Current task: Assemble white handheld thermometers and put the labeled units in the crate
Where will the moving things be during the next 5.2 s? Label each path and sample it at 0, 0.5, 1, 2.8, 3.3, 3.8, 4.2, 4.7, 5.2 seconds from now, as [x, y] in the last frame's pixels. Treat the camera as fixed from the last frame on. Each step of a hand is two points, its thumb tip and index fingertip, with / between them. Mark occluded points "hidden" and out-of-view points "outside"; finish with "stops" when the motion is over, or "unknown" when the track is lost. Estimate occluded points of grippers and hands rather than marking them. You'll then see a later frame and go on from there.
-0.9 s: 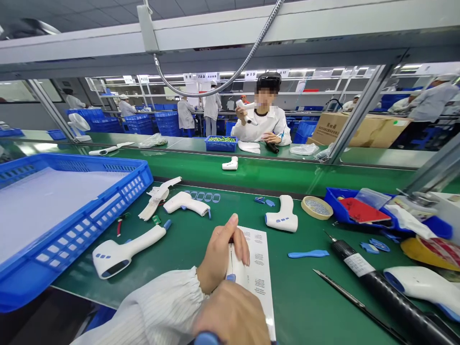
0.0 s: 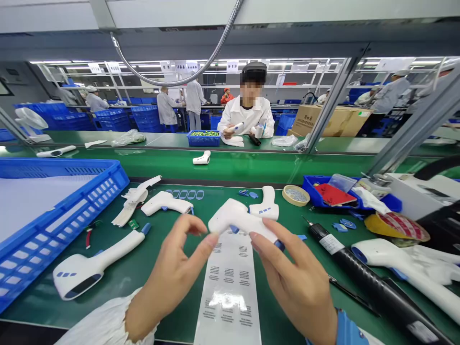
white and blue handheld thermometer: [241, 221] [217, 224] [223, 229] hidden hidden [226, 247] stops
white wiping cloth: [370, 199] [370, 199] [370, 199] [370, 199] [376, 189] [322, 210] [236, 230] [239, 227] [271, 230]
left hand: [217, 234]/[214, 235] [231, 220]/[232, 224] [237, 227]/[234, 226] unknown
right hand: [264, 246]/[252, 237] [258, 281]/[247, 272] [252, 247]/[248, 245] [364, 201]/[362, 198] [393, 164]/[395, 162] [316, 171]/[309, 184] [234, 220]/[228, 223] [235, 220]/[230, 222] [266, 204]/[264, 206]

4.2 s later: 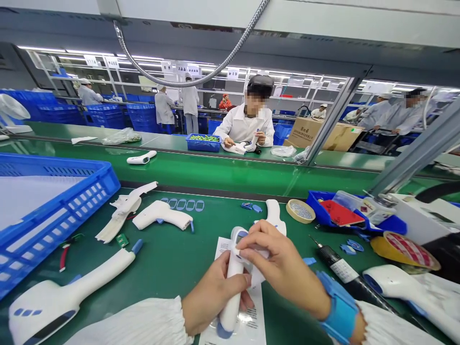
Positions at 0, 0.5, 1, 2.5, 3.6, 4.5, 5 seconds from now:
white and blue handheld thermometer: [233, 280] [234, 280] [236, 278] [236, 264] [228, 267] [229, 270] [232, 274]
white wiping cloth: [250, 261] [253, 257] [295, 266] [395, 197] [384, 224] stops
clear printed screen sticker: hidden hidden hidden hidden hidden [250, 279] [264, 265]
left hand: [253, 276]/[246, 265] [255, 278]/[248, 267] [257, 279]/[247, 270] [258, 267]/[249, 268] [245, 261]/[241, 257] [246, 264]/[241, 261] [249, 275]/[244, 266]
right hand: [245, 246]/[239, 250] [245, 244]/[239, 247] [284, 230]/[280, 231] [387, 173]/[386, 169] [260, 268]/[259, 279] [254, 277]/[251, 285] [262, 253]/[266, 259]

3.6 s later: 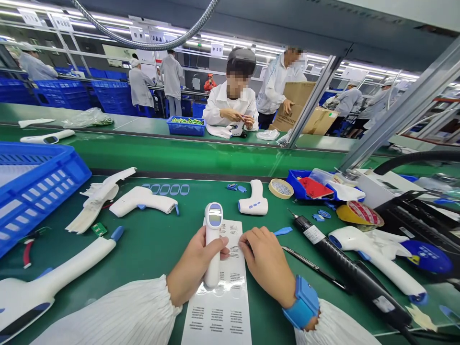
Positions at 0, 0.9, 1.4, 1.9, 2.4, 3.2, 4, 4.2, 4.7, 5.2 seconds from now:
clear printed screen sticker: hidden [234, 251] [245, 236] [228, 222] stops
left hand: [229, 235]/[225, 233] [229, 237]/[225, 236] [233, 246]/[228, 240] [234, 250]/[230, 239] stops
right hand: [244, 240]/[242, 249] [238, 248]/[235, 255] [244, 225]/[247, 230] [231, 218]/[233, 222] stops

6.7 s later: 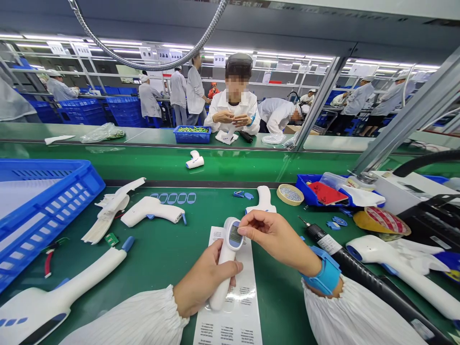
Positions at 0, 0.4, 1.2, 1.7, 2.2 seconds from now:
left hand: [244, 264]/[239, 252] [245, 263]/[239, 251] [243, 263]/[238, 254] [241, 265]/[238, 254] [240, 252]/[237, 249]
right hand: [239, 227]/[240, 232] [239, 227]/[239, 233] [239, 229]/[238, 231] [231, 230]/[229, 218] [247, 214]/[235, 215]

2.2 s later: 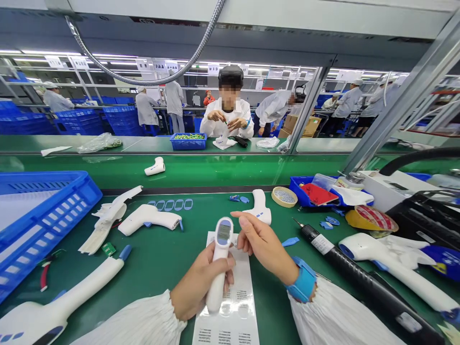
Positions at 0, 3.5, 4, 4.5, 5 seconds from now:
white and blue handheld thermometer: [219, 262] [234, 265] stops
black electric screwdriver: [359, 280] hidden hidden [382, 273] [336, 250]
left hand: [235, 255]/[233, 252] [264, 300]/[271, 288] [263, 302]/[274, 295] [262, 335]/[262, 286] [261, 327]/[262, 288]

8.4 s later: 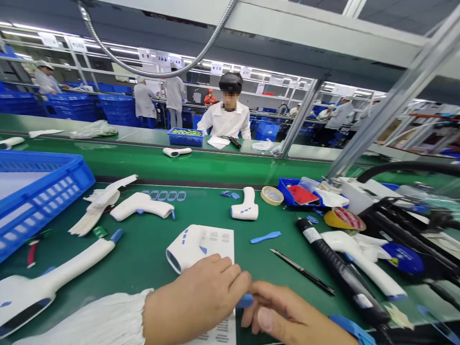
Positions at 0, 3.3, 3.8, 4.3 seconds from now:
white and blue handheld thermometer: [201, 264] hidden [216, 256] [210, 259]
clear printed screen sticker: hidden hidden [201, 236] [188, 244]
left hand: [231, 288]/[238, 288] [204, 261]/[201, 202] [205, 257]/[204, 229] [197, 267]/[203, 227]

